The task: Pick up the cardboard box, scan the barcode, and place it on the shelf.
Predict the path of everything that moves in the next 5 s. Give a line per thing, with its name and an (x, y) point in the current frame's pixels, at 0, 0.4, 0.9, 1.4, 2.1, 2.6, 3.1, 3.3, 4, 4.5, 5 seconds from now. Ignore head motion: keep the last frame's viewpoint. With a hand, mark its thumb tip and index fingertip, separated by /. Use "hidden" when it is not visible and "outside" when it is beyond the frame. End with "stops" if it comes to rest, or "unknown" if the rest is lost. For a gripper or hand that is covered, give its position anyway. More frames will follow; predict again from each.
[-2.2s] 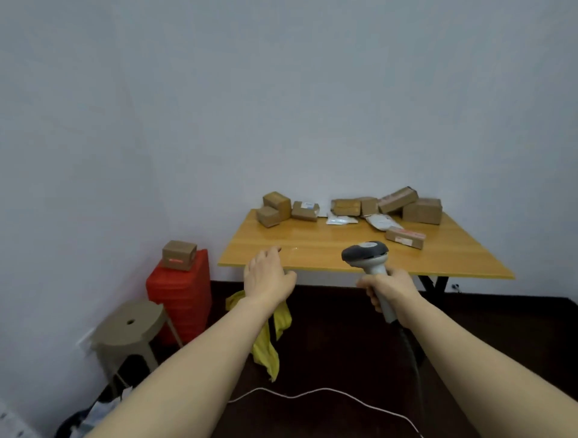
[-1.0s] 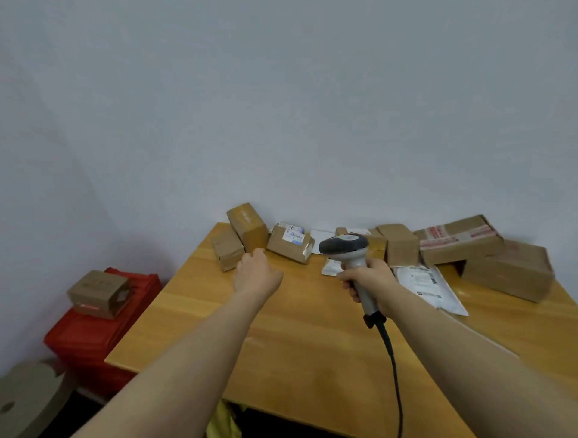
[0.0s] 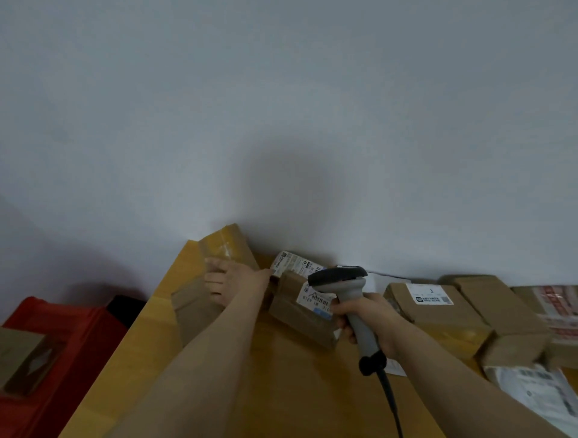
gray and black barcode scanner: (348, 292) (383, 306) outside outside outside outside outside outside hidden hidden hidden
cardboard box with yellow tape and white label: (229, 256) (229, 245) outside outside outside outside outside outside outside outside outside
left hand: (269, 270)/(202, 262) (256, 276)/(172, 270) outside unknown
right hand: (330, 313)/(333, 311) (357, 336)/(362, 326) outside outside outside outside outside outside unknown

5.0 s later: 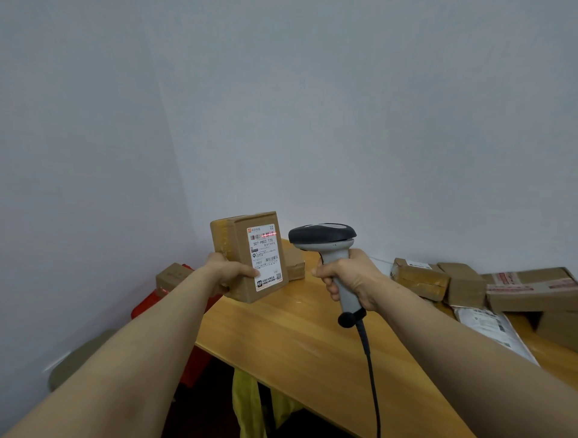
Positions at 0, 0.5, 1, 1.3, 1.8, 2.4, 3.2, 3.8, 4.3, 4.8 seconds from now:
gray and black barcode scanner: (331, 252) (319, 249) (314, 243) (309, 242) (244, 260) outside hidden hidden hidden hidden
cardboard box with yellow tape and white label: (250, 256) (241, 253) (237, 249) (235, 248) (171, 280) hidden hidden hidden hidden hidden
left hand: (259, 277)/(243, 261) (251, 274)/(236, 259) (247, 270)/(234, 256) (244, 268)/(231, 256) (165, 285)/(170, 295) unknown
right hand: (310, 274)/(320, 274) (299, 270)/(309, 271) (295, 264)/(304, 264) (289, 261)/(295, 260) (217, 281)/(225, 274) unknown

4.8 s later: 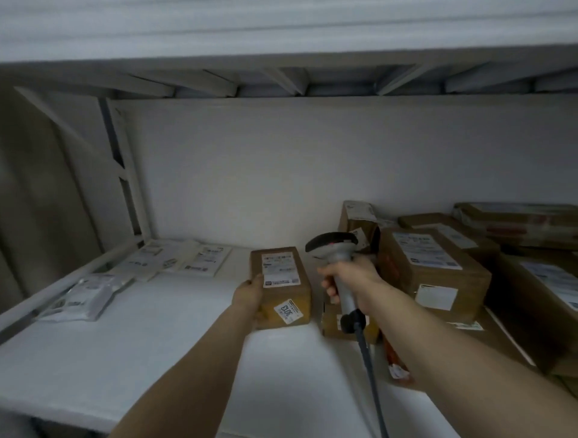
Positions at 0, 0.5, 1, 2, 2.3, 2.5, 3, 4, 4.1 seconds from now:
gray and black barcode scanner: (337, 255) (348, 244) (360, 250) (370, 268) (369, 268) (369, 272) (564, 418) hidden hidden
cardboard box with yellow tape and white label: (280, 286) (300, 255) (306, 246) (302, 250) (307, 247) (303, 247) (314, 276) hidden hidden
left hand: (261, 273)/(268, 285) (302, 259)/(298, 251) (305, 256)/(298, 240) (296, 258)/(280, 247) (304, 258)/(295, 256) (305, 252)/(293, 239) (467, 320)/(448, 272) unknown
right hand: (319, 273)/(321, 275) (331, 257)/(333, 261) (340, 262)/(349, 260) (351, 284)/(362, 284) (349, 282)/(361, 281) (352, 287)/(361, 285) outside unknown

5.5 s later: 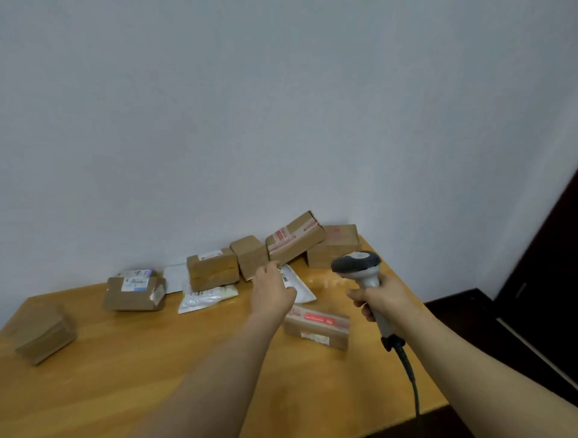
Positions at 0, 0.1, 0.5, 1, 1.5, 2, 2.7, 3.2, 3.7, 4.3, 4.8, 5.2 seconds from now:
gray and black barcode scanner: (364, 276) (359, 257) (350, 244) (357, 239) (353, 230) (262, 256) (187, 250) (110, 322) (95, 320) outside hidden hidden
flat cardboard box with red and white tape: (294, 238) (294, 238) (295, 235) (300, 215) (275, 245) (168, 312) (0, 293) outside outside hidden hidden hidden
left hand: (287, 289)/(276, 262) (293, 271)/(284, 251) (298, 250)/(290, 231) (302, 226)/(289, 217) (248, 241)/(252, 242) (112, 311)/(139, 309) (34, 372)/(28, 356) outside outside unknown
right hand: (348, 295)/(357, 294) (345, 272)/(351, 271) (338, 254)/(343, 255) (345, 249)/(350, 250) (333, 235)/(340, 232) (223, 272)/(233, 269) (143, 261)/(163, 257) (82, 385)/(101, 369) (68, 386)/(81, 365) outside unknown

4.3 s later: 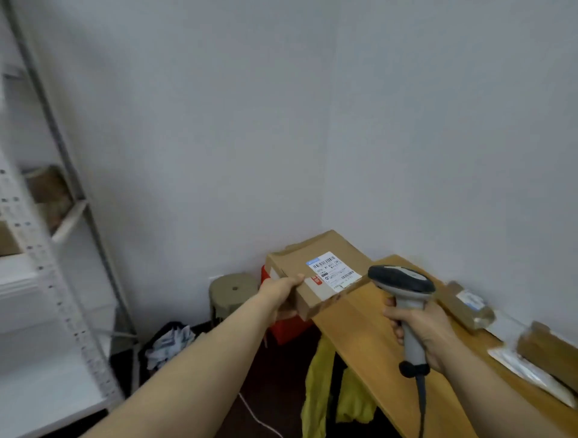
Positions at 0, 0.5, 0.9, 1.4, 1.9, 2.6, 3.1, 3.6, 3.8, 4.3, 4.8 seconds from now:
gray and black barcode scanner: (407, 299) (152, 287) outside outside outside outside outside outside outside outside outside
flat cardboard box with red and white tape: (320, 273) outside outside outside outside outside outside outside outside outside hidden
left hand: (305, 277)/(293, 282) (5, 322)/(0, 329) outside unknown
right hand: (378, 313)/(383, 308) (131, 323)/(134, 317) outside outside outside outside outside outside outside outside outside

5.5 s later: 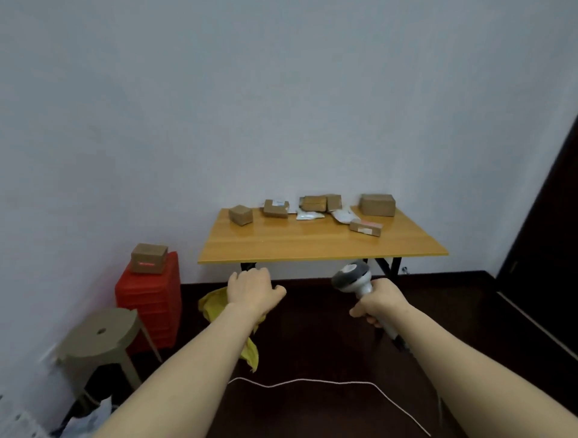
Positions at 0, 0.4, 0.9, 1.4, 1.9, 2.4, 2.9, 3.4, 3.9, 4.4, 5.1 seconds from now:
gray and black barcode scanner: (359, 285) (371, 240) (393, 200) (405, 191) (399, 191) (404, 183) (387, 185) (349, 200) (351, 206) (353, 205) (350, 171)
large cardboard box with pink print: (377, 205) (377, 205) (377, 205) (377, 205) (378, 203) (379, 192) (358, 194) (325, 215) (327, 227) (330, 221) (317, 175)
left hand: (278, 284)/(266, 281) (317, 241)/(308, 242) (352, 204)/(345, 205) (364, 196)/(361, 199) (368, 200)/(362, 204) (368, 196)/(362, 188) (346, 193)/(347, 195) (317, 222)/(302, 215) (312, 225)/(301, 229) (321, 220)/(311, 223) (316, 163)/(297, 163)
right hand: (354, 313)/(361, 307) (365, 258)/(370, 253) (386, 211)/(389, 209) (397, 198)/(398, 197) (392, 197)/(391, 195) (397, 189)/(395, 187) (381, 193)/(380, 189) (345, 208)/(343, 204) (346, 216)/(344, 211) (350, 214)/(347, 211) (346, 178)/(346, 177)

